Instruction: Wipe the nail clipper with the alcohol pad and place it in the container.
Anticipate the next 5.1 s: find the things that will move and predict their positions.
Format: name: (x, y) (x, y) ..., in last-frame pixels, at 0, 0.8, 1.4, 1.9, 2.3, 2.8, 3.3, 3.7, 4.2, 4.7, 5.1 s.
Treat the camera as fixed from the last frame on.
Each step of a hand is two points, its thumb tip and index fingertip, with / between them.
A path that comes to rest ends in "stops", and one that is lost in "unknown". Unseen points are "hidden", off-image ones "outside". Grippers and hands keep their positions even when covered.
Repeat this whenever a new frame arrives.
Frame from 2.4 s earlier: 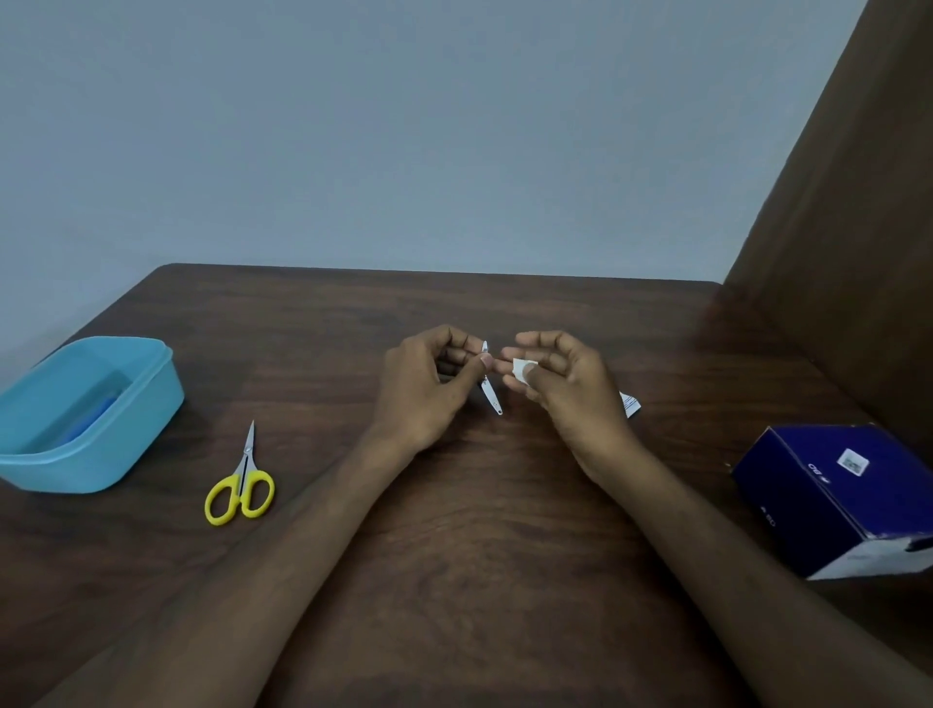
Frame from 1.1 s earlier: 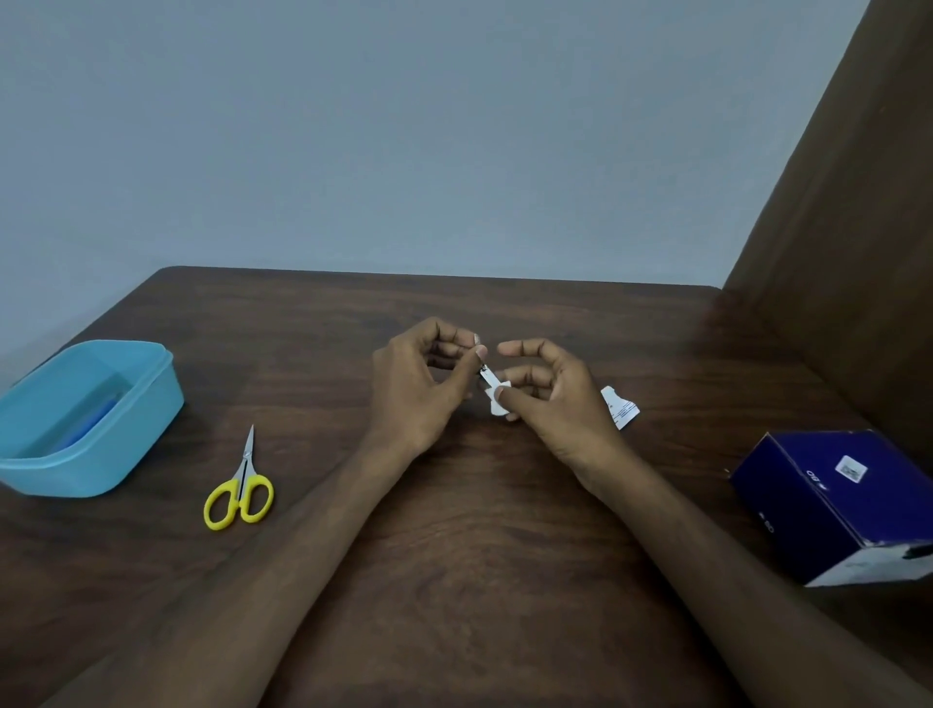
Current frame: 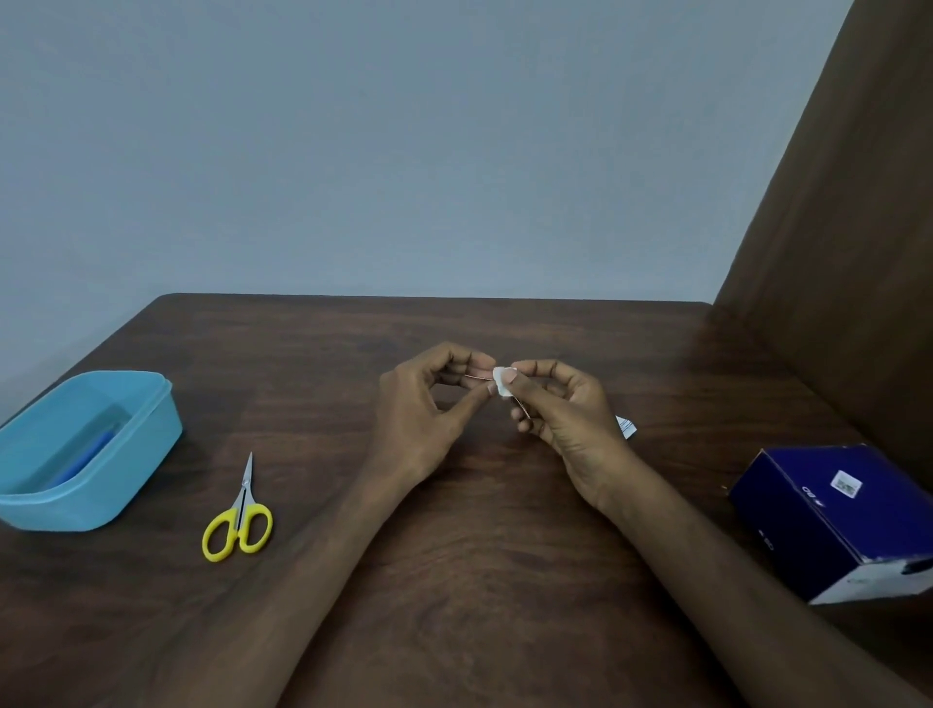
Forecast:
silver nail clipper: (512, 396) (489, 400) (488, 403) (485, 400) (489, 385) (484, 385) (494, 385) (499, 388) (508, 389) (487, 389) (480, 402)
white alcohol pad: (503, 381) (499, 407) (490, 390) (491, 391) (495, 400) (499, 390) (503, 381) (508, 381) (524, 371) (497, 395) (502, 390)
left hand: (492, 386)/(487, 368) (477, 386)/(488, 373) (481, 383)/(488, 372) (483, 380)/(486, 362) (477, 361)/(486, 378) (476, 362)/(479, 383) (487, 374)/(490, 376) (485, 378)/(497, 373) (492, 384)/(505, 380) (484, 376)/(493, 362) (480, 373)/(492, 367)
right hand: (503, 376)/(509, 372) (495, 404)/(505, 371) (490, 387)/(496, 374) (491, 388)/(498, 367) (495, 400)/(506, 375) (500, 390)/(512, 380) (502, 379)/(512, 382) (506, 377)/(519, 378) (518, 369)/(538, 373) (490, 400)/(508, 390) (496, 387)/(507, 386)

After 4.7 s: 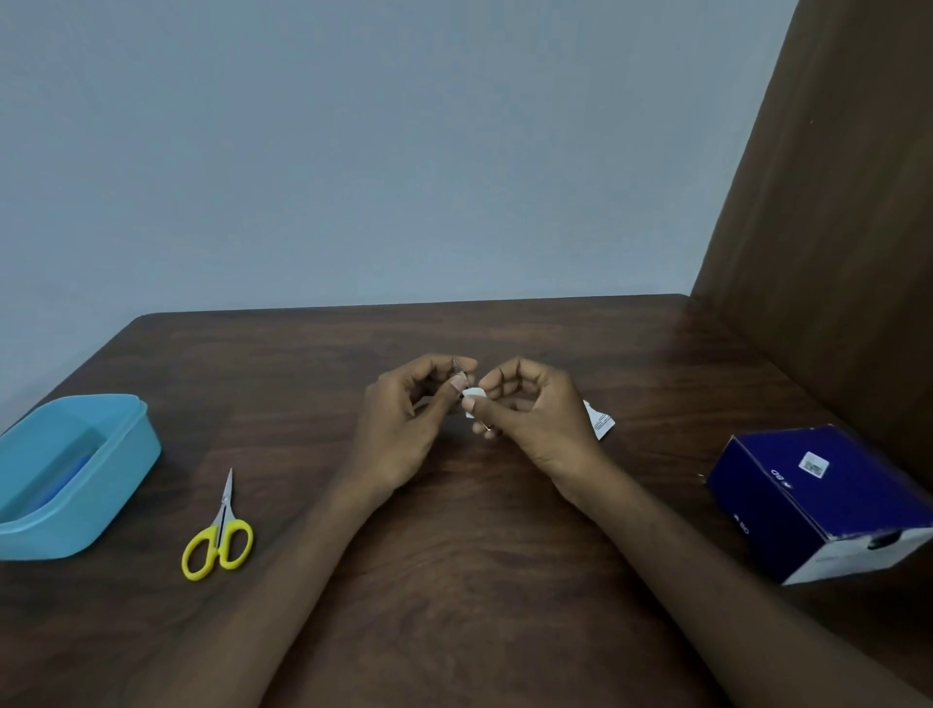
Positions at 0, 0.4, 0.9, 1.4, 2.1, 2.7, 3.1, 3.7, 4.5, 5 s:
silver nail clipper: (464, 393) (457, 406) (483, 402) (478, 406) (467, 375) (477, 390) (482, 390) (471, 383) stops
white alcohol pad: (474, 399) (478, 393) (498, 372) (490, 376) (521, 346) (493, 371) (502, 370) (491, 375) (468, 382) (479, 376)
left hand: (460, 380)/(468, 366) (455, 378)/(467, 371) (478, 406)/(476, 376) (476, 404)/(478, 389) (473, 394)/(456, 390) (473, 400)/(456, 396) (474, 401)/(456, 396) (475, 390)/(462, 385) (475, 389)/(466, 377) (473, 388)/(458, 379)
right hand: (467, 403)/(485, 393) (472, 391)/(483, 388) (488, 369)/(493, 387) (483, 378)/(484, 380) (516, 348)/(519, 342) (481, 370)/(502, 365) (488, 367)/(502, 357) (481, 378)/(501, 358) (478, 381)/(478, 375) (491, 370)/(491, 365)

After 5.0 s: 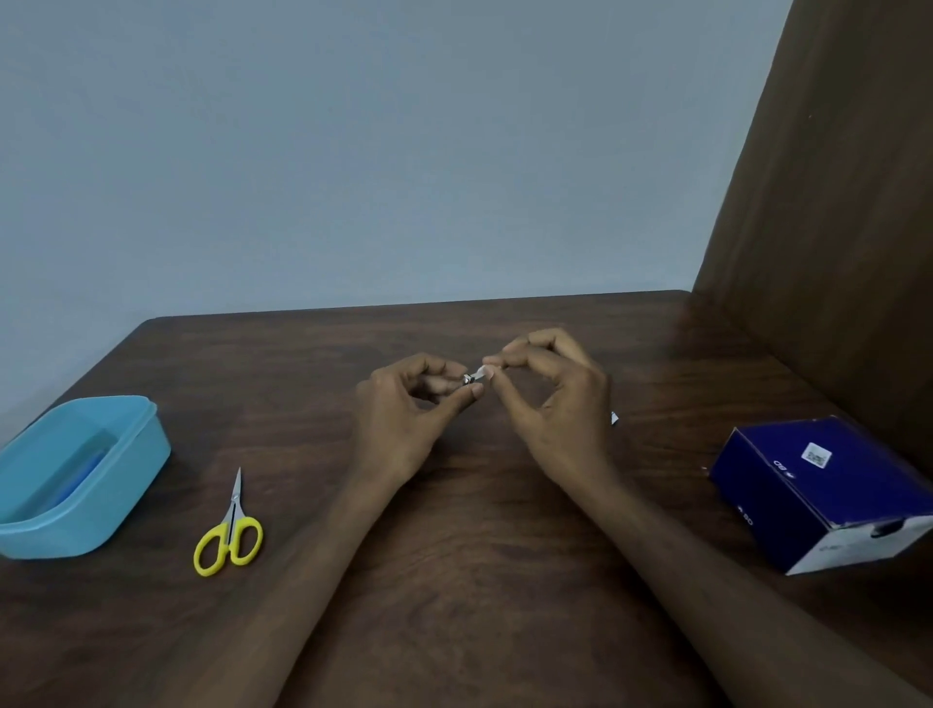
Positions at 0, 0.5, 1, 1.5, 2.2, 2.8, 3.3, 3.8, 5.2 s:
silver nail clipper: (471, 378) (468, 390) (475, 376) (477, 384) (492, 374) (495, 367) (488, 368) (492, 372) (473, 371)
white alcohol pad: (483, 372) (488, 367) (491, 375) (468, 387) (507, 352) (533, 345) (536, 340) (523, 348) (490, 382)
left hand: (477, 384)/(462, 375) (465, 382)/(463, 368) (460, 398)/(462, 356) (476, 397)/(460, 365) (480, 387)/(479, 371) (480, 381)/(471, 370) (477, 379)/(465, 367) (478, 382)/(469, 371) (472, 378)/(467, 365)
right hand: (494, 367)/(494, 362) (497, 370)/(494, 364) (497, 373)/(498, 375) (479, 389)/(472, 381) (503, 363)/(512, 359) (536, 349)/(533, 349) (537, 350)/(540, 348) (530, 349)/(531, 349) (495, 379)/(498, 385)

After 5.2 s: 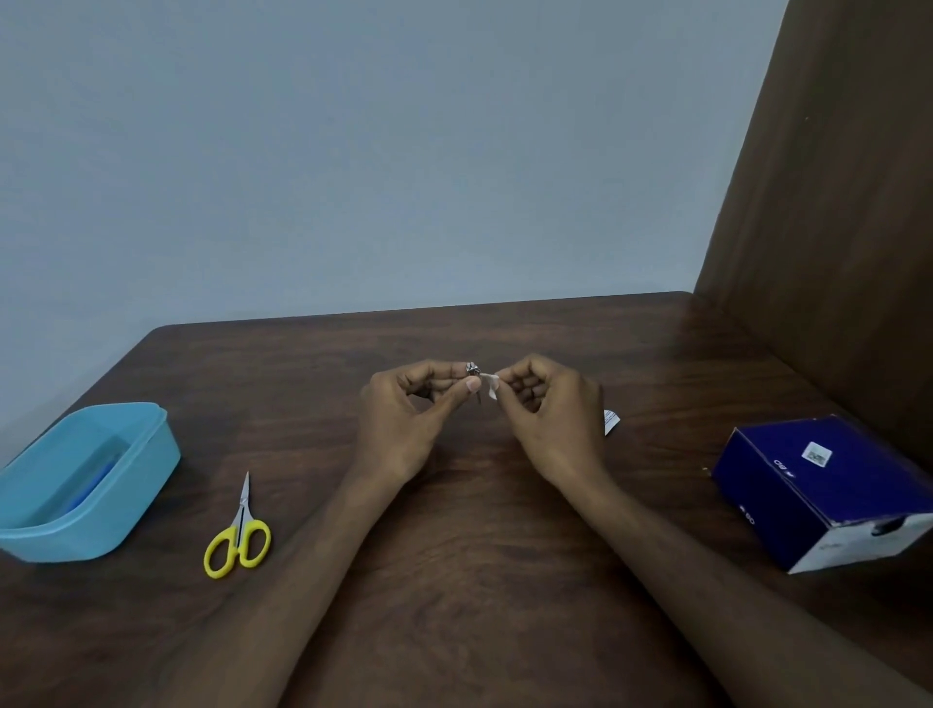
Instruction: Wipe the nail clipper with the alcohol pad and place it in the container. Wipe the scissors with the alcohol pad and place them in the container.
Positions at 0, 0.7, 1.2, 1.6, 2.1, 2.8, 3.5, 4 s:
silver nail clipper: (475, 375) (456, 388) (218, 424) (69, 438) hidden hidden hidden hidden
white alcohol pad: (493, 385) (464, 405) (393, 481) (387, 498) (395, 486) (401, 481) (426, 448) (480, 391)
yellow-handled scissors: (241, 528) (241, 528) (241, 528) (241, 528) (241, 528) (241, 532) (374, 448) (461, 388)
left hand: (474, 382)/(470, 370) (447, 385)/(449, 382) (218, 424)/(219, 403) (70, 433)/(62, 437) (103, 456)/(58, 459) (264, 517)/(169, 550) (385, 457)/(370, 480) (467, 394)/(468, 393)
right hand: (497, 382)/(500, 388) (465, 408)/(471, 415) (391, 470)/(406, 484) (385, 492)/(398, 506) (391, 479)/(404, 492) (399, 477)/(411, 490) (424, 443)/(435, 452) (480, 387)/(486, 397)

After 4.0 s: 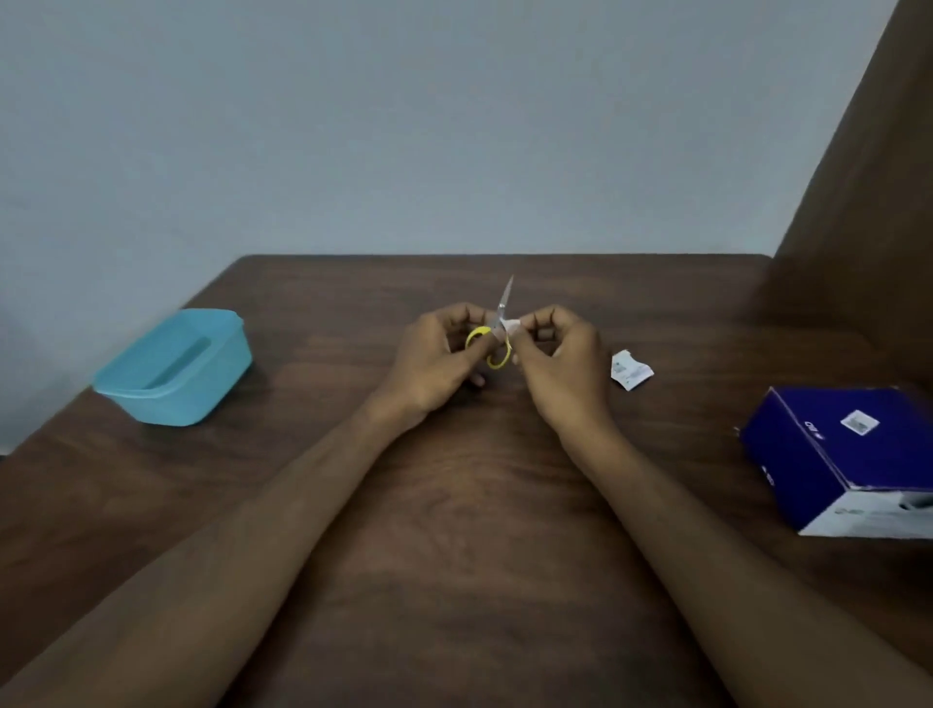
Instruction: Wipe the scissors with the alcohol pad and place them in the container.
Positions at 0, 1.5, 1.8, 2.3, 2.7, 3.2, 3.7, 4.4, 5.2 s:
white alcohol pad: (510, 327) (539, 310) (506, 316) (534, 304) (537, 296) (516, 308) (552, 307) (524, 323) (525, 323)
yellow-handled scissors: (497, 327) (504, 337) (506, 344) (509, 342) (512, 342) (516, 347) stops
left hand: (499, 331)/(500, 330) (519, 350)/(491, 348) (520, 357)/(497, 354) (525, 358)/(498, 354) (526, 359)/(500, 356) (528, 366)/(501, 360) (529, 373)/(504, 367) (529, 378)/(505, 368) (527, 370)/(501, 361)
right hand: (511, 323)/(517, 334) (548, 312)/(547, 307) (512, 317)/(520, 319) (535, 305)/(545, 309) (541, 295)/(552, 297) (521, 305)/(530, 305) (555, 309)/(562, 301) (546, 311)/(517, 312) (545, 298)/(522, 311)

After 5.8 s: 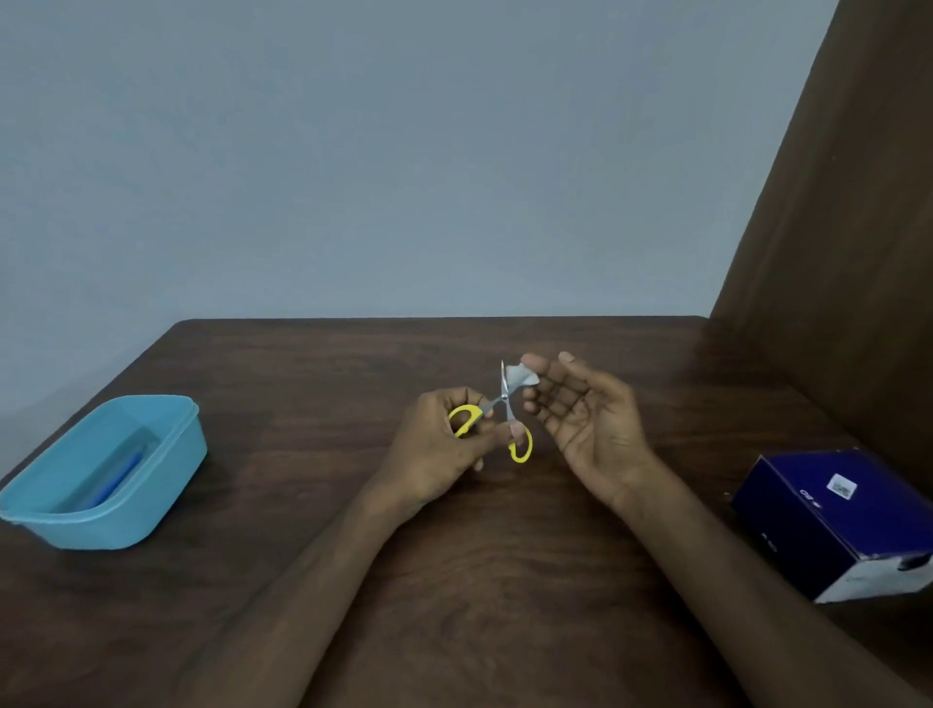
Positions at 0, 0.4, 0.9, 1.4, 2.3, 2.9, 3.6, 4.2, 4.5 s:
white alcohol pad: (519, 378) (522, 372) (498, 405) (501, 407) (495, 392) (511, 385) (518, 391) (515, 383) (511, 389)
left hand: (520, 428)/(486, 433) (515, 422)/(483, 428) (513, 421)/(494, 415) (513, 433)/(503, 410) (480, 392)/(509, 404) (473, 388)/(504, 392) (460, 386)/(486, 388) (504, 413)/(494, 373) (491, 411)/(499, 405)
right hand: (561, 363)/(528, 364) (542, 372)/(523, 368) (501, 396)/(514, 387) (498, 403)/(511, 409) (498, 395)/(503, 394) (515, 391)/(522, 392) (528, 390)/(533, 401) (526, 380)/(526, 388) (525, 385)/(526, 392)

